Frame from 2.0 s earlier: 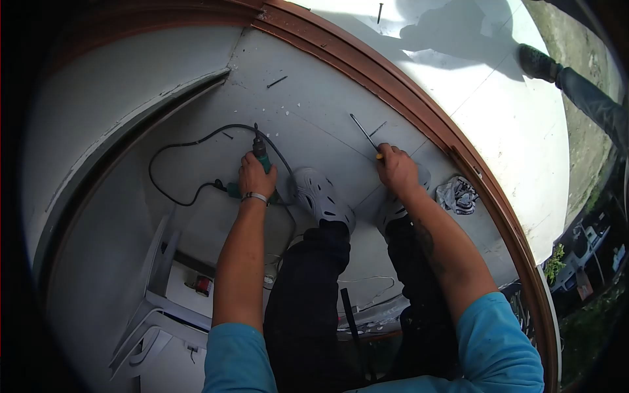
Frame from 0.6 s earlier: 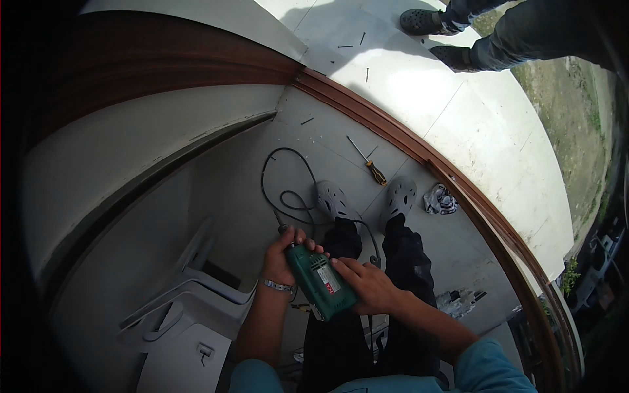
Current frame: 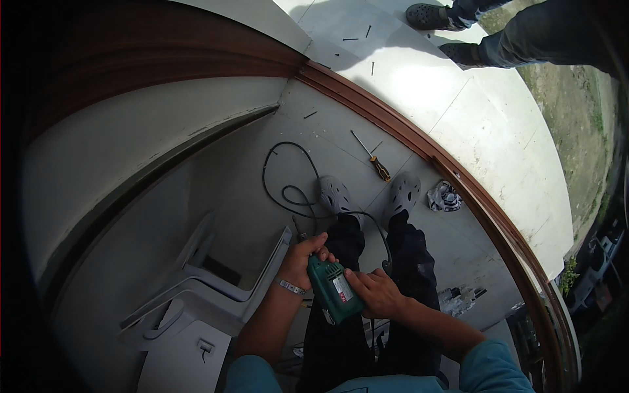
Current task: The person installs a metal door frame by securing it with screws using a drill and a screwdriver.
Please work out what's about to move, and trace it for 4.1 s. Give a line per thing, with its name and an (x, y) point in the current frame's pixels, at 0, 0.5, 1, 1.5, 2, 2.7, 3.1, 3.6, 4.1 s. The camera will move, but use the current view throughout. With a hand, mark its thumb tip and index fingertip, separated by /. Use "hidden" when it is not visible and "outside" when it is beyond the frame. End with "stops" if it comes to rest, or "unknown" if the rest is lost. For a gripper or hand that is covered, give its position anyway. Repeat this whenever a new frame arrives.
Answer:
green corded electric drill: (332, 289) (332, 286) (333, 288) (335, 291) (338, 290) (372, 234) (385, 228) (365, 295) outside
dark screwdriver bit: (296, 225) (297, 226) (298, 227) (299, 231) (301, 230) (343, 154) (337, 140) stops
thin silver twist drill bit: (376, 147) (376, 147) (376, 147) (376, 147) (376, 147) (376, 147) (380, 144) (336, 204) hidden
left hand: (319, 232)/(319, 249) (320, 233)/(319, 247) (324, 237)/(317, 250) (323, 240)/(321, 253) (322, 236)/(325, 249) (348, 151)/(346, 157) (375, 149)/(372, 148) (340, 215)/(349, 212) unknown
right hand: (360, 305)/(346, 270) (358, 301)/(349, 271) (359, 302)/(353, 280) (360, 306)/(353, 285) (359, 309)/(351, 281) (384, 268)/(382, 239) (398, 260)/(400, 233) (388, 324)/(386, 296) outside

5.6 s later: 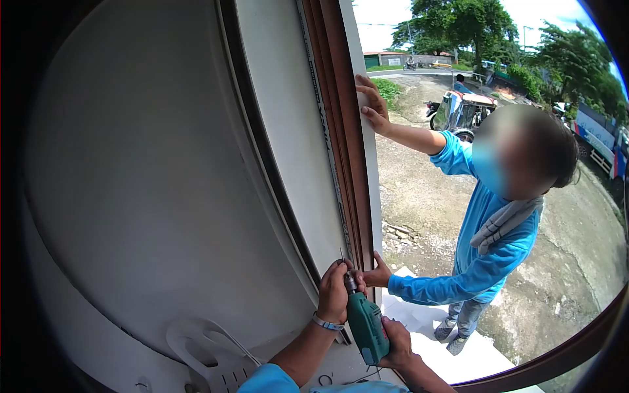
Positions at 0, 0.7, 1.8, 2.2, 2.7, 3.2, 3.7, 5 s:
green corded electric drill: (366, 324) (389, 352) (367, 356) (360, 355) (353, 350) (358, 354) (353, 349) (348, 349)
thin silver twist drill bit: (343, 255) (366, 307) (333, 300) (325, 300) (318, 303) (324, 310) (323, 305) (316, 301)
left hand: (343, 264)/(350, 266) (384, 305)/(386, 318) (333, 302)/(345, 310) (327, 302)/(339, 309) (338, 312)/(346, 323) (350, 319)/(350, 327) (315, 296)/(329, 301) (313, 310)/(335, 317)
right hand: (366, 350)/(383, 317) (400, 247)/(397, 161) (374, 376)/(383, 349) (373, 381)/(374, 351) (375, 375)/(369, 346) (372, 371)/(369, 349) (364, 368)/(369, 347) (364, 365)/(361, 346)

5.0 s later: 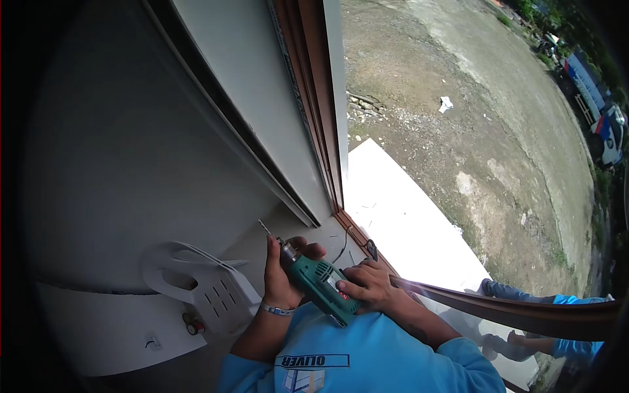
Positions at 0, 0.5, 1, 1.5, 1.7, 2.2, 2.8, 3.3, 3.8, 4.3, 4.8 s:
green corded electric drill: (321, 286) (308, 297) (309, 297) (308, 300) (310, 301) (312, 302) (316, 298) (327, 265) (388, 188) (387, 139) outside
thin silver twist drill bit: (264, 227) (253, 256) (253, 260) hidden hidden hidden (262, 261) (287, 218) (333, 118) (325, 69) outside
left hand: (264, 235)/(297, 240) (271, 259)/(279, 269) (274, 260)/(278, 272) (270, 262)/(274, 273) (274, 263)/(278, 273) (277, 265)/(279, 273) (289, 259)/(288, 267) (304, 221)/(312, 230) (260, 144)/(222, 134) (266, 147)/(233, 146) (265, 153)/(232, 150)
right hand: (344, 298)/(338, 282) (337, 307)/(317, 292) (338, 307)/(317, 291) (333, 310)/(310, 292) (335, 315)/(313, 297) (339, 316)/(315, 303) (343, 312)/(323, 291) (334, 292)/(344, 258) (372, 231)/(399, 186) (369, 186)/(402, 139) (376, 2)/outside

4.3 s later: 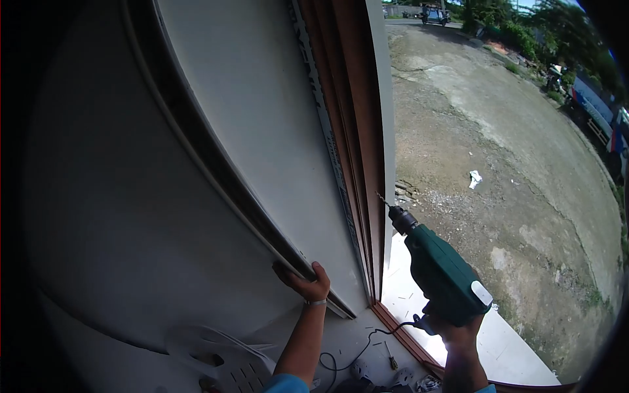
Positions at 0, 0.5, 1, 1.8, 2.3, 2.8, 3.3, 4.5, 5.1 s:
green corded electric drill: (444, 273) (486, 99) (481, 82) (484, 54) (478, 55) (397, 114) outside (460, 47) (458, 45)
thin silver twist drill bit: (382, 198) (325, 18) (325, 11) (323, 13) (323, 21) (314, 21) (306, 22) (313, 27) (313, 28)
right hand: (427, 321)/(457, 268) (484, 199)/(503, 99) (492, 179)/(499, 92) (519, 159)/(504, 73) (512, 165)/(495, 66) (459, 183)/(430, 56) (540, 52)/(484, 10) (493, 146)/(473, 70) (494, 143)/(470, 62)

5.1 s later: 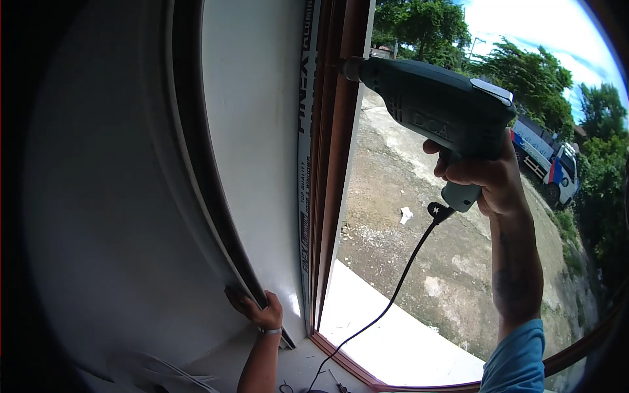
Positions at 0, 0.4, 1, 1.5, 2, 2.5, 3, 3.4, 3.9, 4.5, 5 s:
green corded electric drill: (438, 105) (440, 107) (443, 107) (449, 106) (453, 113) (450, 111) (413, 354) outside outside outside outside
thin silver twist drill bit: (332, 66) (332, 66) (331, 65) (313, 65) (318, 64) (324, 64) (316, 214) (301, 356) outside outside outside
left hand: (263, 295)/(236, 291) (261, 294)/(234, 289) (263, 295)/(234, 290) (265, 297)/(234, 287) (266, 304)/(232, 285) (265, 303)/(238, 284) (290, 390)/(299, 370) outside outside outside (312, 392)/outside
right hand: (454, 174)/(442, 117) (455, 175)/(442, 117) (455, 176)/(441, 117) (455, 169)/(445, 114) (456, 172)/(448, 122) (455, 172)/(447, 124) (410, 390)/(418, 353) outside outside outside outside

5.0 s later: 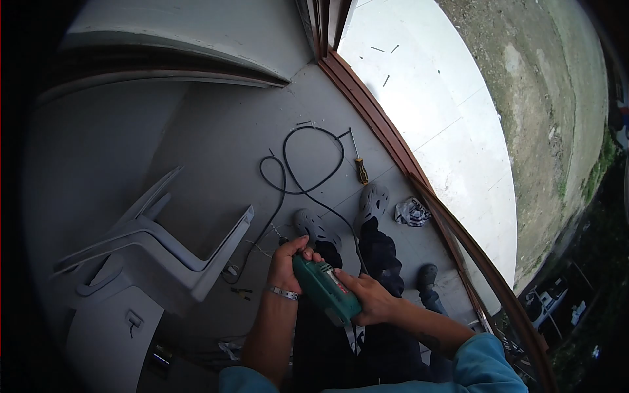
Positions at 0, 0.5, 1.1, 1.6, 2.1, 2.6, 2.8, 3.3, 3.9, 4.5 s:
green corded electric drill: (325, 288) (322, 290) (322, 295) (336, 263) (371, 222) (371, 216) (344, 239) (314, 269) (310, 271) (300, 262)
dark screwdriver bit: (343, 135) (343, 135) (343, 135) (343, 135) (343, 135) (352, 163) (315, 180) (269, 207) (268, 211) (269, 202)
thin silver twist drill bit: (275, 230) (275, 231) (275, 236) (310, 210) (333, 176) (353, 147) stops
left hand: (302, 235)/(297, 248) (301, 237)/(296, 252) (300, 243)/(296, 258) (281, 214)/(315, 222) (340, 139)/(337, 136) (347, 157)/(352, 159) (315, 181)/(322, 181) (269, 208)/(277, 210) (268, 213)/(274, 214) (269, 208)/(279, 208)
right hand: (351, 314)/(338, 267) (345, 314)/(336, 269) (344, 320)/(335, 275) (346, 297)/(345, 253) (373, 251)/(381, 215) (374, 246)/(385, 206) (358, 265)/(358, 227) (334, 296)/(326, 258) (323, 300)/(326, 261) (317, 291)/(309, 252)

